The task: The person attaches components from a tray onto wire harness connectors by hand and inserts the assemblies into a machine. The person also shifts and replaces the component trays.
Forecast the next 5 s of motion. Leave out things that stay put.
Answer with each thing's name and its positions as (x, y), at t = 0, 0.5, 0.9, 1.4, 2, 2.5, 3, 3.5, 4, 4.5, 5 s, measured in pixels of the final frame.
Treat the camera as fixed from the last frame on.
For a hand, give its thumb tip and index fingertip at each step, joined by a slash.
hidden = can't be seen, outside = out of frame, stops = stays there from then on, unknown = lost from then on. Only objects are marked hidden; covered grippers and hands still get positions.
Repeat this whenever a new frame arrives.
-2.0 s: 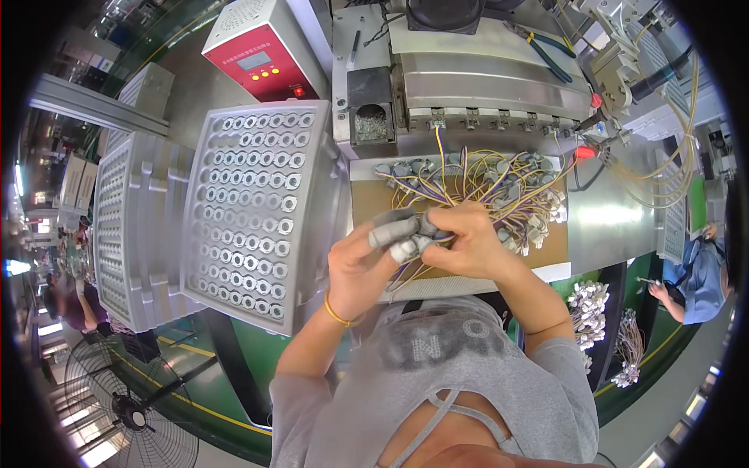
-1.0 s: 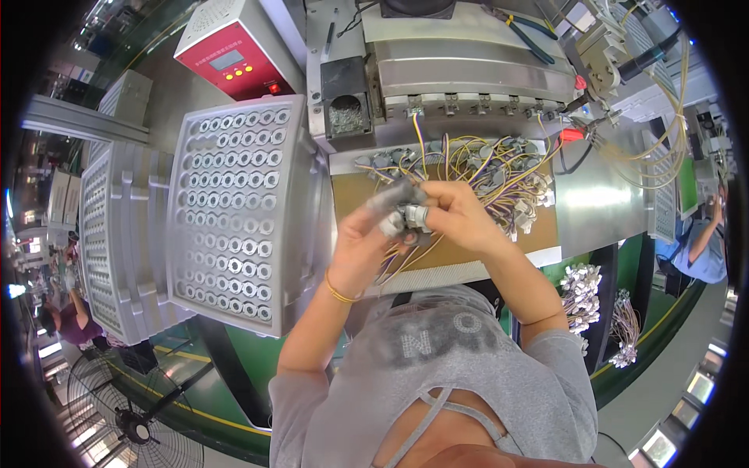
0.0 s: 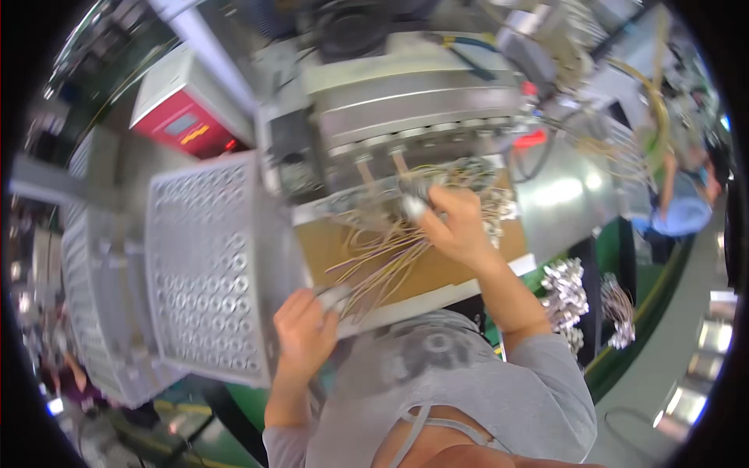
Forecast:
small round metal motor: hidden (173, 211) (291, 254) (366, 273) (399, 231) (443, 154) (440, 139) stops
small round metal motor: hidden hidden hidden hidden hidden hidden hidden (193, 203) (291, 258) (357, 269) (374, 266)
yellow and purple wire harness: hidden (422, 253) (400, 247) (409, 259) (428, 230) (457, 190) (444, 162) stops
yellow and purple wire harness: hidden hidden hidden hidden hidden hidden (394, 255) (378, 282) (386, 244) (398, 256) (413, 262)
left hand: (336, 304)/(343, 289) (190, 203)/(178, 198) (299, 257)/(291, 230) (372, 284)/(363, 252) (392, 255)/(383, 220) (394, 284)/(396, 279) (304, 297)/(301, 285) (204, 200)/(187, 195) (297, 268)/(291, 235) (360, 282)/(348, 248) (370, 278)/(363, 249)
right hand: (410, 207)/(413, 194) (405, 266)/(402, 257) (376, 252)/(376, 248) (387, 268)/(389, 264) (409, 230)/(403, 226) (458, 160)/(453, 162) (391, 261)/(383, 244) (364, 294)/(349, 284) (361, 250)/(356, 244) (373, 261)/(375, 256) (389, 266)/(402, 260)

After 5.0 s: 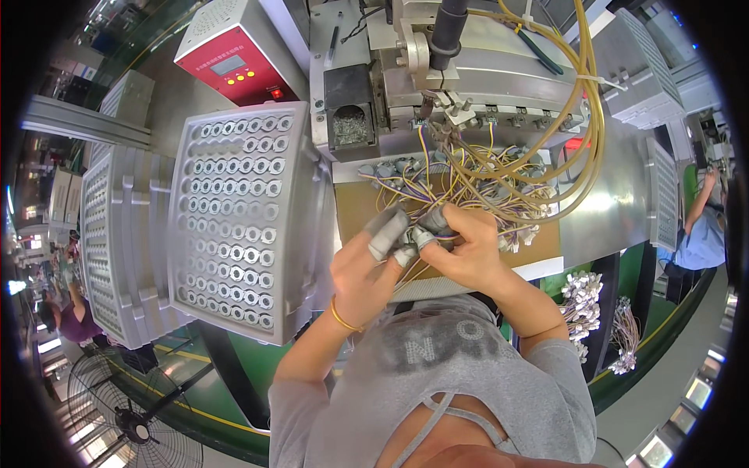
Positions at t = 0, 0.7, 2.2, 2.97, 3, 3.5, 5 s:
small round metal motor: (408, 238) (410, 233) (434, 228) (522, 126) (519, 126) hidden hidden
yellow and purple wire harness: (449, 239) (445, 240) (464, 233) (521, 163) (519, 164) hidden hidden
yellow and purple wire harness: hidden hidden hidden hidden hidden (450, 241) (475, 240)
left hand: (402, 250)/(401, 217) (396, 237)/(401, 225) (417, 232)/(427, 214) (404, 268)/(417, 257) (397, 268)/(410, 257) (376, 236)/(377, 215) (437, 235)/(441, 218)
right hand: (425, 239)/(439, 235) (423, 244)/(429, 240) (434, 236)/(424, 231) (520, 138)/(514, 142) (519, 138)/(512, 141) (439, 254)/(431, 240) (452, 243)/(455, 240)

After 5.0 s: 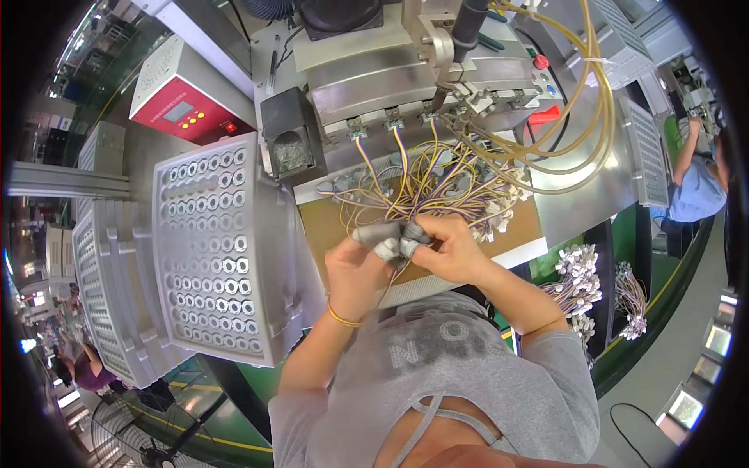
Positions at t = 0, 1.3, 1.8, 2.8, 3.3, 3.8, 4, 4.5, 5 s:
small round metal motor: hidden hidden (165, 179) (364, 249) (378, 256) (406, 235) (490, 162) (527, 123) hidden
yellow and purple wire harness: (434, 241) (497, 174) hidden hidden hidden hidden hidden hidden hidden
yellow and purple wire harness: hidden hidden (420, 238) (422, 234) (425, 248) (440, 236) (498, 192) (519, 164) (501, 134)
left hand: (393, 243)/(395, 224) (316, 278)/(327, 258) (174, 172)/(164, 175) (369, 266)/(360, 229) (382, 274)/(370, 238) (394, 238)/(405, 218) (439, 241)/(434, 204) (350, 243)/(348, 227) (326, 263)/(329, 246)
right hand: (412, 247)/(414, 244) (492, 171)/(488, 157) (397, 249)/(393, 241) (387, 245)/(391, 243) (396, 254)/(408, 248) (410, 243)/(408, 230) (492, 166)/(489, 159) (536, 122)/(531, 121) (533, 169)/(528, 162)

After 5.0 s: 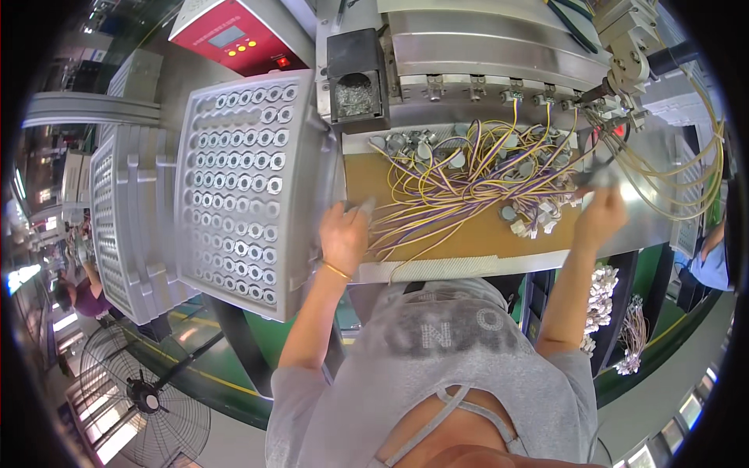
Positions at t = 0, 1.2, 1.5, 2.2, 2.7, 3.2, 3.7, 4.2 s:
small round metal motor: hidden hidden (356, 187) (418, 201) (448, 137) (432, 106) (434, 91) (434, 91)
yellow and purple wire harness: hidden (426, 184) (440, 188) (450, 204) (469, 172) (444, 149) (439, 126) (439, 126)
yellow and purple wire harness: hidden hidden hidden hidden hidden hidden (422, 211) (468, 180)
left hand: (361, 221)/(369, 204) (217, 108)/(201, 109) (360, 194)/(357, 169) (408, 213)/(408, 184) (419, 193)/(421, 174) (417, 223)/(422, 209) (383, 212)/(383, 187) (228, 104)/(215, 102)
right hand: (594, 179)/(590, 170) (406, 194)/(411, 183) (417, 193)/(413, 187) (428, 205)/(437, 198) (452, 142)/(447, 139) (439, 114)/(444, 125) (420, 214)/(424, 204) (448, 181)/(442, 174)

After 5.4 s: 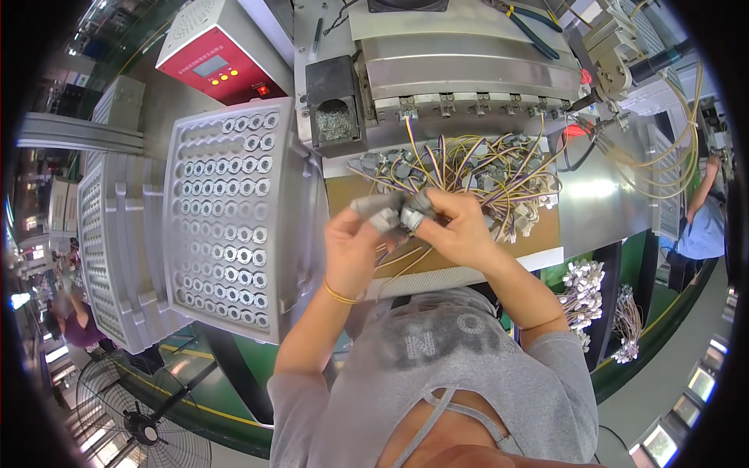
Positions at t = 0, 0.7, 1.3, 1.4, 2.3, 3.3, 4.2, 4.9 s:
small round metal motor: (400, 214) (447, 122) (445, 110) stops
small round metal motor: hidden hidden hidden hidden (227, 140) (418, 219) (485, 122) (482, 107)
yellow and purple wire harness: (439, 219) (454, 163) (449, 144) stops
yellow and purple wire harness: hidden hidden (413, 238) (406, 243) (448, 205) (450, 224) (494, 161) (483, 134)
left hand: (391, 218)/(394, 199) (395, 240)/(397, 223) (362, 255)/(363, 233) (360, 255)/(363, 233) (242, 144)/(235, 127) (405, 228)/(405, 205) (397, 247)/(397, 244) (332, 207)/(336, 179)
right hand: (413, 219)/(420, 218) (451, 132)/(456, 140) (403, 226)/(402, 219) (394, 240)/(387, 231) (431, 205)/(429, 202) (421, 232)/(421, 225) (496, 133)/(492, 138) (415, 237)/(409, 227)

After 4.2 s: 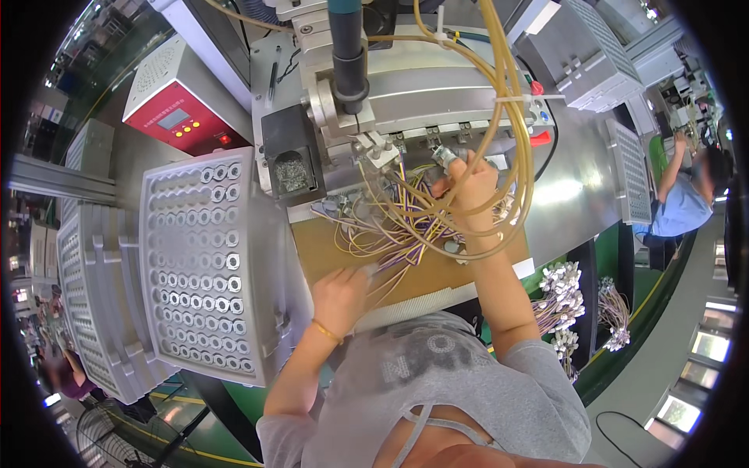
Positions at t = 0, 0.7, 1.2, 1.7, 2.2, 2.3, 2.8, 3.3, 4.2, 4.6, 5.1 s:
small round metal motor: hidden hidden (204, 200) (352, 275) (365, 285) (364, 284) (370, 290) (372, 268) (474, 149) (467, 138) hidden
yellow and purple wire harness: (451, 190) (434, 167) (434, 167) (434, 167) hidden hidden hidden hidden hidden hidden hidden
yellow and purple wire harness: hidden (393, 270) (400, 251) (400, 267) (409, 272) (409, 272) (415, 276) (407, 268) (476, 187) (475, 163) hidden
left hand: (366, 282)/(366, 279) (298, 251)/(299, 224) (218, 206)/(208, 186) (354, 284)/(345, 251) (374, 295)/(365, 259) (373, 295)/(363, 258) (377, 298)/(366, 263) (363, 269)/(366, 248) (369, 307)/(378, 294) (323, 307)/(335, 286) (215, 176)/(202, 168)
right hand: (452, 160)/(447, 165) (380, 273)/(374, 264) (380, 260)/(376, 251) (373, 270)/(375, 266) (385, 275)/(390, 270) (387, 276)/(392, 271) (391, 279)/(400, 274) (387, 274)/(387, 274) (476, 152)/(471, 155) (453, 231)/(447, 212) (388, 273)/(374, 264)

